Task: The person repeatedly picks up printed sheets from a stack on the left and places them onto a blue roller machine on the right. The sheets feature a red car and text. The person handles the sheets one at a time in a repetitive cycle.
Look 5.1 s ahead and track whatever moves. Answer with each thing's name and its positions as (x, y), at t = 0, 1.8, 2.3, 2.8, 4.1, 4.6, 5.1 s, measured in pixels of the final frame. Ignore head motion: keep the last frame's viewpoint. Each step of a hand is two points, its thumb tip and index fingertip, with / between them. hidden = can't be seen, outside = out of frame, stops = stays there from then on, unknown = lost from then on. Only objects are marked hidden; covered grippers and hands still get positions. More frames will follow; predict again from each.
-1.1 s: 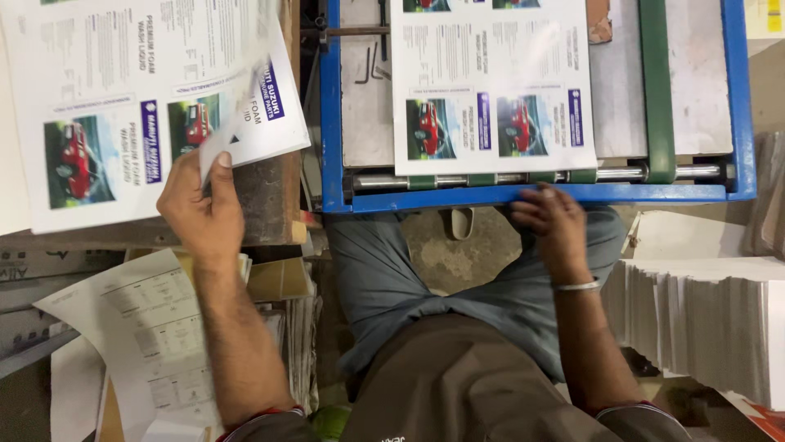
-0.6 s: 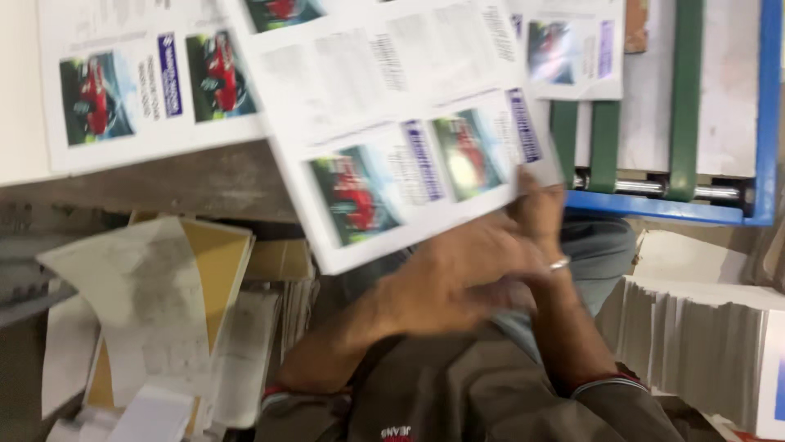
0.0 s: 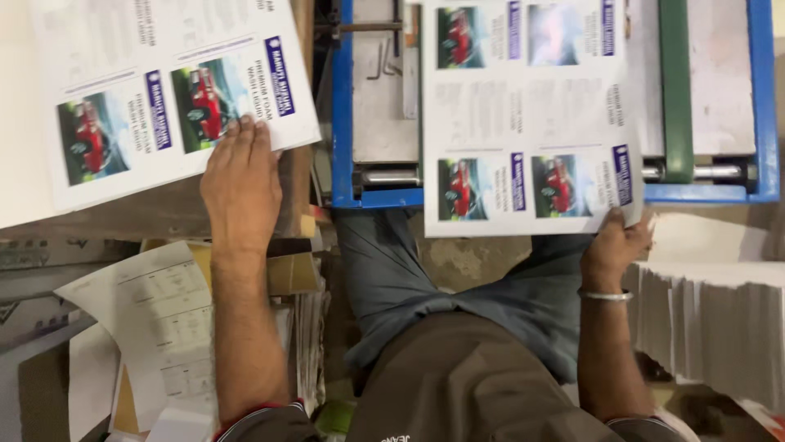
printed red car sheet: (530, 104) (540, 4) hidden hidden hidden hidden hidden
printed red car sheet: (166, 80) (397, 84) (516, 107) (490, 86) hidden hidden hidden
printed red car sheet: hidden (215, 113) (137, 73) (136, 63) (480, 90) (501, 97) (500, 68)
printed red car sheet: hidden hidden hidden hidden (145, 57) (145, 57) (121, 74)
left hand: (275, 147)/(260, 122) (337, 196)/(317, 162) (214, 150)/(203, 154) (275, 165)/(253, 159) (255, 306)/(247, 298) (277, 179)/(279, 157) (244, 179)/(233, 180)
right hand: (616, 209)/(622, 197) (526, 175)/(530, 150) (600, 208)/(607, 192) (562, 190)/(562, 181) (577, 195)/(575, 186) (576, 205)/(575, 196) (569, 155)/(567, 147)

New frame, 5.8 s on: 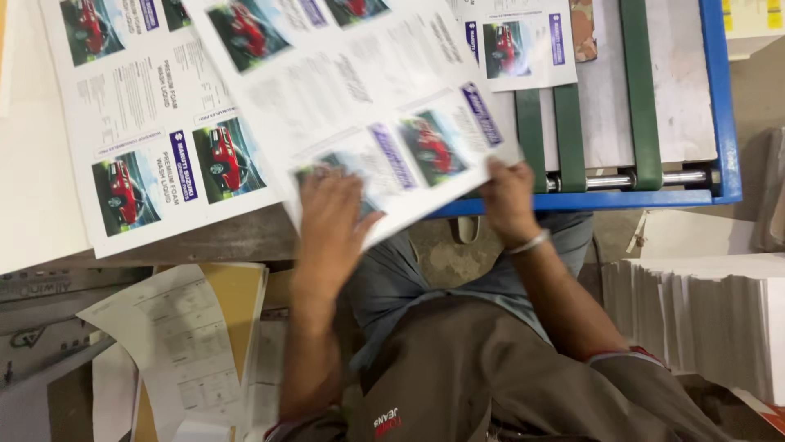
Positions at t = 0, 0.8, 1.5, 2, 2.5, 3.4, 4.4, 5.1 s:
printed red car sheet: (350, 92) (498, 123) (490, 69) (490, 69) hidden hidden hidden hidden
printed red car sheet: (147, 110) (174, 98) (193, 77) (366, 54) (485, 89) (479, 92) hidden hidden
printed red car sheet: hidden hidden hidden (220, 120) (198, 87) (151, 115) (368, 93) (483, 121)
printed red car sheet: hidden hidden hidden hidden hidden hidden (117, 192) (173, 99)
left hand: (381, 215)/(361, 181) (290, 183)/(278, 180) (256, 195)/(250, 185) (402, 229)/(392, 192) (262, 192)/(248, 193) (248, 180)/(238, 188) (229, 267)/(224, 258) (269, 171)/(257, 160)
right hand: (490, 157)/(483, 148) (571, 230)/(574, 219) (559, 174)/(553, 170) (460, 169)/(450, 165) (578, 157)/(576, 159) (560, 170)/(560, 164) (484, 138)/(484, 128) (564, 215)/(568, 201)

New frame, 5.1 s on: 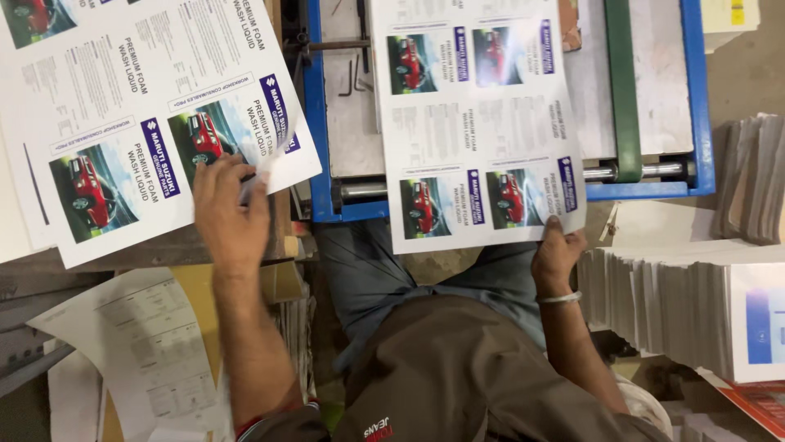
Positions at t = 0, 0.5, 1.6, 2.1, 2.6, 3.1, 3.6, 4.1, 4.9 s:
printed red car sheet: (478, 123) (453, 75) (369, 15) hidden hidden hidden hidden hidden hidden
printed red car sheet: (147, 98) (133, 133) (501, 64) (484, 120) (468, 69) (499, 50) hidden hidden hidden
printed red car sheet: hidden hidden (147, 123) (144, 95) (158, 115) (308, 108) (485, 58) (478, 122) (453, 58)
printed red car sheet: hidden hidden hidden hidden hidden (95, 148) (155, 101) (151, 93) (210, 135)
left hand: (257, 177)/(244, 165) (242, 194)/(234, 183) (262, 188)/(254, 183) (212, 174)/(208, 165) (271, 216)/(261, 195) (414, 206)/(413, 174) (259, 175)/(256, 163) (257, 181)/(254, 161) (319, 168)/(316, 143)
right hand: (553, 217)/(557, 203) (535, 157)/(529, 154) (572, 153)/(577, 139) (555, 216)/(557, 205) (539, 159)/(533, 152) (443, 171)/(433, 153) (572, 134)/(576, 119) (558, 215)/(560, 201) (452, 185)/(439, 166)

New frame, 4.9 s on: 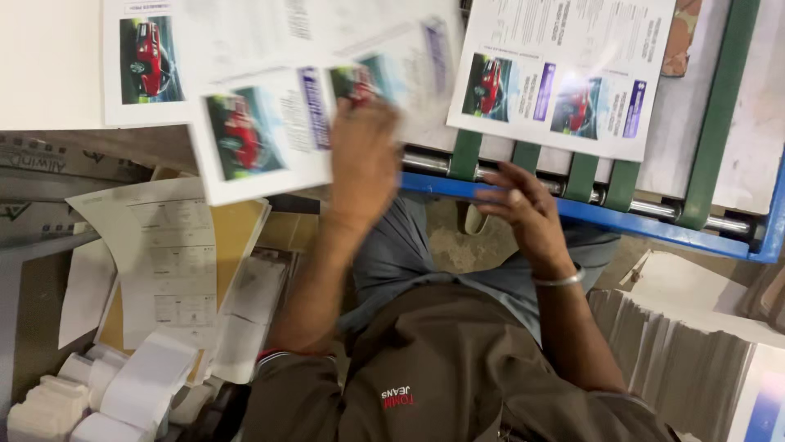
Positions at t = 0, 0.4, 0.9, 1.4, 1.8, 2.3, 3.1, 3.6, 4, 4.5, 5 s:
printed red car sheet: (313, 74) (468, 88) (575, 112) (552, 130) (566, 80) (613, 62) hidden hidden hidden hidden hidden
printed red car sheet: (141, 59) (141, 59) (252, 31) outside outside (465, 64) (603, 125) (605, 110) (628, 48) (628, 48) hidden
printed red car sheet: hidden hidden hidden hidden hidden outside outside outside (250, 28) (504, 60) (594, 103)
left hand: (396, 137)/(403, 112) (399, 147)/(380, 105) (338, 89)/(316, 99) (359, 110)/(348, 108) (318, 97)/(313, 82) (488, 220)/(485, 178) (320, 96)/(300, 103) (357, 110)/(343, 97) (319, 90)/(318, 80) (516, 402)/(563, 378) (358, 108)/(354, 75)
right hand: (514, 193)/(505, 171) (584, 170)/(587, 159) (632, 229)/(639, 215) (603, 255)/(605, 242) (612, 209)/(607, 199) (511, 176)/(512, 154) (608, 246)/(618, 234) (593, 226)/(594, 217) (552, 204)/(541, 191) (581, 171)/(589, 159) (634, 214)/(645, 201)

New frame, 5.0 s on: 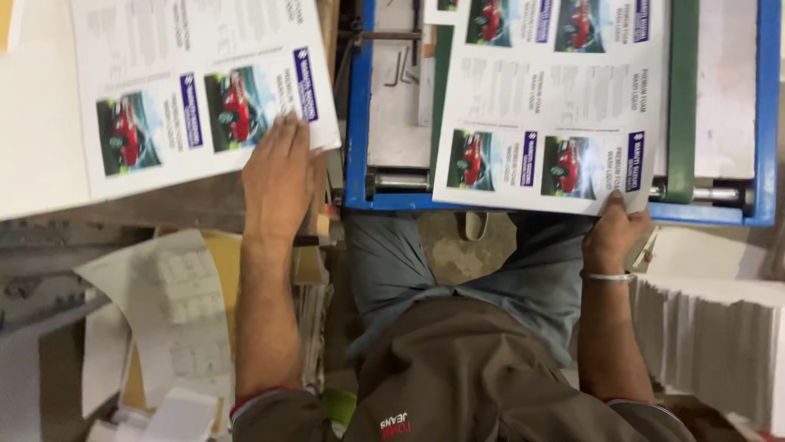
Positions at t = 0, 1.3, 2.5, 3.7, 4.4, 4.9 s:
printed red car sheet: (552, 92) (536, 46) hidden hidden hidden hidden
printed red car sheet: (202, 74) (194, 39) (520, 127) (566, 27) hidden hidden
printed red car sheet: hidden hidden (191, 50) (363, 94) (560, 113) (537, 100)
printed red car sheet: hidden hidden hidden (158, 99) (183, 57) (214, 56)
left hand: (313, 147)/(302, 117) (275, 119)/(263, 102) (261, 153)/(247, 159) (425, 210)/(418, 173) (265, 136)/(253, 143) (306, 154)/(291, 141)
right hand: (615, 194)/(623, 178) (534, 200)/(521, 184) (593, 240)/(596, 228) (500, 156)/(505, 131) (605, 225)/(622, 209) (584, 201)/(592, 187)

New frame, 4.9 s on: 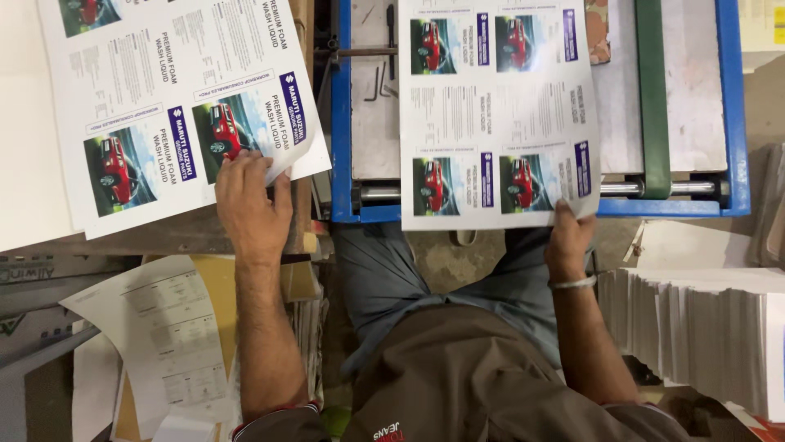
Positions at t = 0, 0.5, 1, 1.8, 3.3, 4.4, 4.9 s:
printed red car sheet: (497, 110) (485, 64) (485, 64) hidden hidden hidden hidden
printed red car sheet: (184, 86) (166, 104) (378, 113) (501, 133) hidden hidden hidden
printed red car sheet: hidden hidden (137, 122) (172, 83) (496, 83) (485, 75) (480, 50)
printed red car sheet: hidden hidden hidden hidden (197, 94) (166, 98) (197, 110)
left hand: (283, 173)/(268, 161) (267, 161)/(263, 149) (323, 207)/(302, 174) (263, 166)/(251, 170) (306, 184)/(296, 155) (251, 165)/(238, 168) (308, 133)/(312, 130)
right hand: (560, 200)/(567, 186) (495, 192)/(485, 179) (539, 166)/(542, 147) (590, 240)/(591, 225) (588, 159)/(590, 144) (568, 167)/(561, 163) (473, 184)/(464, 160)

